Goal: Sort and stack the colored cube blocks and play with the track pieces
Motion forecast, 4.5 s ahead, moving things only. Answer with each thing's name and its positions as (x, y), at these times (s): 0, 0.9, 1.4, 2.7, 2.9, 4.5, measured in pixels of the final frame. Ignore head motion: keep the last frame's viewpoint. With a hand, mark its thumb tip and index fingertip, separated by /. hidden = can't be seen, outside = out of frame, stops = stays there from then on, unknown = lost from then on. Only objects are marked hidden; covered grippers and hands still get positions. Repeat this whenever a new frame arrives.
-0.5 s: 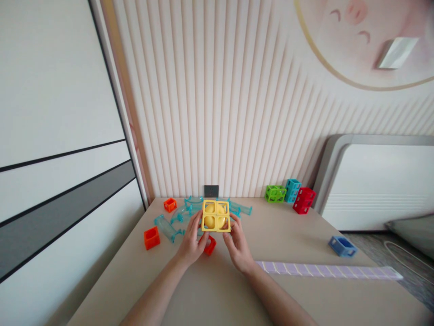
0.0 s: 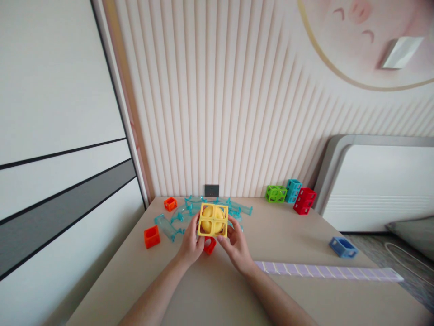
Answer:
yellow cube block: (207, 211) (213, 216) (214, 217) (216, 219) (216, 219) (188, 205)
yellow cube block: (205, 227) (207, 235) (209, 237) (210, 242) (210, 243) (192, 218)
yellow cube block: (220, 213) (227, 216) (229, 216) (228, 218) (229, 218) hidden
yellow cube block: (219, 228) (226, 233) (228, 235) (231, 240) (232, 240) hidden
left hand: (201, 229)/(200, 211) (200, 232)/(209, 216) (202, 234)/(211, 215) (204, 238)/(213, 220) (204, 237)/(213, 221) (186, 222)/(187, 203)
right hand: (219, 236)/(225, 216) (231, 226)/(227, 214) (233, 223)/(225, 217) (234, 220)/(230, 233) (234, 220)/(230, 232) unknown

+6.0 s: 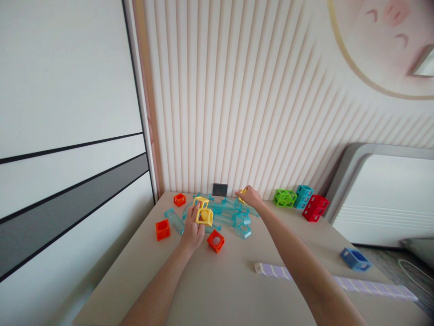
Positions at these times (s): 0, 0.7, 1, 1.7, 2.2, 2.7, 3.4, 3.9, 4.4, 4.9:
yellow cube block: (201, 204) (204, 204) (205, 204) (219, 200) (222, 199) (231, 225) (233, 235) stops
yellow cube block: (205, 217) (207, 221) (208, 222) (218, 231) (218, 230) (190, 205) (185, 208) stops
yellow cube block: (243, 192) (230, 195) (227, 195) hidden hidden (231, 198) stops
blue cube block: (355, 259) (355, 259) (355, 259) (355, 259) (355, 259) (355, 259) (355, 259) (352, 258) (282, 219) (257, 214)
left hand: (199, 219)/(201, 201) (202, 220)/(204, 203) (202, 221)/(204, 203) (212, 225)/(217, 206) (206, 222)/(220, 209) (184, 201)/(191, 199) (180, 205)/(182, 207) (178, 204)/(180, 206) (179, 205)/(183, 202) (215, 218)/(218, 212)
right hand: (236, 192)/(243, 192) (228, 200)/(225, 193) (221, 195)/(219, 191) (218, 210)/(216, 191) (221, 209)/(220, 189) (234, 234)/(228, 220) (259, 239)/(251, 225) (353, 254)/(347, 249) (284, 222)/(278, 209) (256, 220)/(251, 206)

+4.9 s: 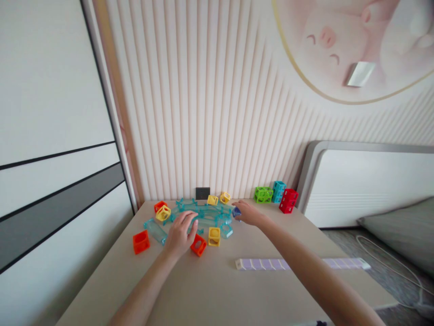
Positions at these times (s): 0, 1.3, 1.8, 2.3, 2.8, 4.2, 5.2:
red cube block: (286, 207) (217, 195) (186, 225) (186, 229) (185, 229) (164, 220) (163, 220)
red cube block: (288, 201) (228, 195) (200, 222) (200, 226) (202, 226) (180, 213) (178, 212)
red cube block: (291, 194) (240, 196) (214, 218) (215, 227) (216, 231) (200, 194) (201, 198)
left hand: (194, 221)/(198, 216) (200, 233)/(199, 216) (194, 232)/(194, 224) (195, 234)/(196, 228) (191, 230)/(191, 223) (175, 220)/(173, 217) (173, 219)/(171, 217)
right hand: (237, 219)/(232, 205) (235, 199)/(243, 191) (208, 228)/(216, 217) (207, 233)/(210, 217) (206, 231)/(208, 224) (200, 200)/(195, 192) (179, 212)/(177, 203)

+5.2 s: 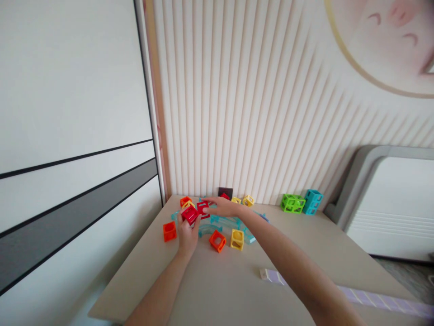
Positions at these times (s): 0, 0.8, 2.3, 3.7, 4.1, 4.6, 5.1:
red cube block: (203, 209) (221, 224) (224, 222) stops
lilac twist snake puzzle: hidden hidden (323, 281) (294, 204) (291, 203) (256, 201) (253, 195)
left hand: (198, 215)/(197, 213) (199, 220)/(199, 218) (232, 250)/(241, 240) (225, 204)/(227, 198) (224, 206)/(229, 207) (242, 204)/(245, 197) (237, 193)/(241, 192)
right hand: (204, 209)/(202, 201) (222, 228)/(217, 213) (260, 257)/(253, 252) (249, 201)/(257, 207) (249, 206)/(256, 210) (260, 193)/(258, 201) (251, 198)/(248, 192)

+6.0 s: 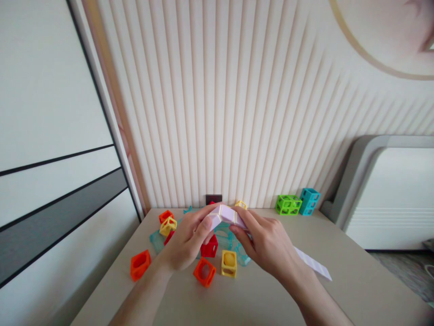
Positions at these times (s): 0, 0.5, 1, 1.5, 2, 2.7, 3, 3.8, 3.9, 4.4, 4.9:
lilac twist snake puzzle: (237, 220) (229, 232) (230, 229) (238, 211) (229, 249) (269, 248) (256, 207) (223, 238) (227, 238) (240, 219) (234, 214)
left hand: (211, 219)/(222, 205) (210, 241)/(212, 203) (220, 223)/(218, 213) (196, 200)/(195, 215) (188, 212)/(188, 194) (219, 226)/(217, 218) (207, 210)/(208, 214) (186, 208)/(194, 191) (191, 207)/(195, 192) (214, 210)/(213, 207) (217, 214)/(214, 233)
right hand: (233, 227)/(233, 216) (228, 239)/(232, 246) (224, 233)/(232, 232) (236, 215)/(238, 210) (228, 258)/(231, 271) (223, 252)/(225, 254) (218, 238)/(220, 226) (229, 234)/(223, 259) (232, 223)/(226, 256) (242, 203)/(237, 229) (236, 220)/(237, 220)

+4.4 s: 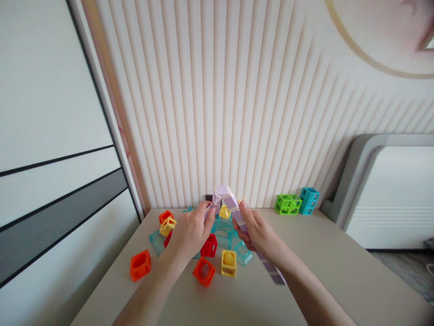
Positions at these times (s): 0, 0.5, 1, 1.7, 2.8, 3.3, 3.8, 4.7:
lilac twist snake puzzle: (239, 217) (232, 212) (233, 222) (222, 222) (220, 219) (236, 207) (232, 219) (235, 212)
left hand: (212, 209)/(212, 206) (215, 213)/(213, 232) (211, 207)/(221, 219) (216, 209)/(211, 209) (217, 218)/(216, 199) (214, 217)/(214, 205) (207, 217)/(215, 206) (227, 231)/(238, 213)
right hand: (240, 201)/(236, 228) (234, 219)/(236, 219) (241, 234)/(233, 217) (215, 228)/(214, 233) (227, 227)/(232, 229) (244, 208)/(249, 211) (237, 225)/(244, 228) (230, 217)/(230, 225)

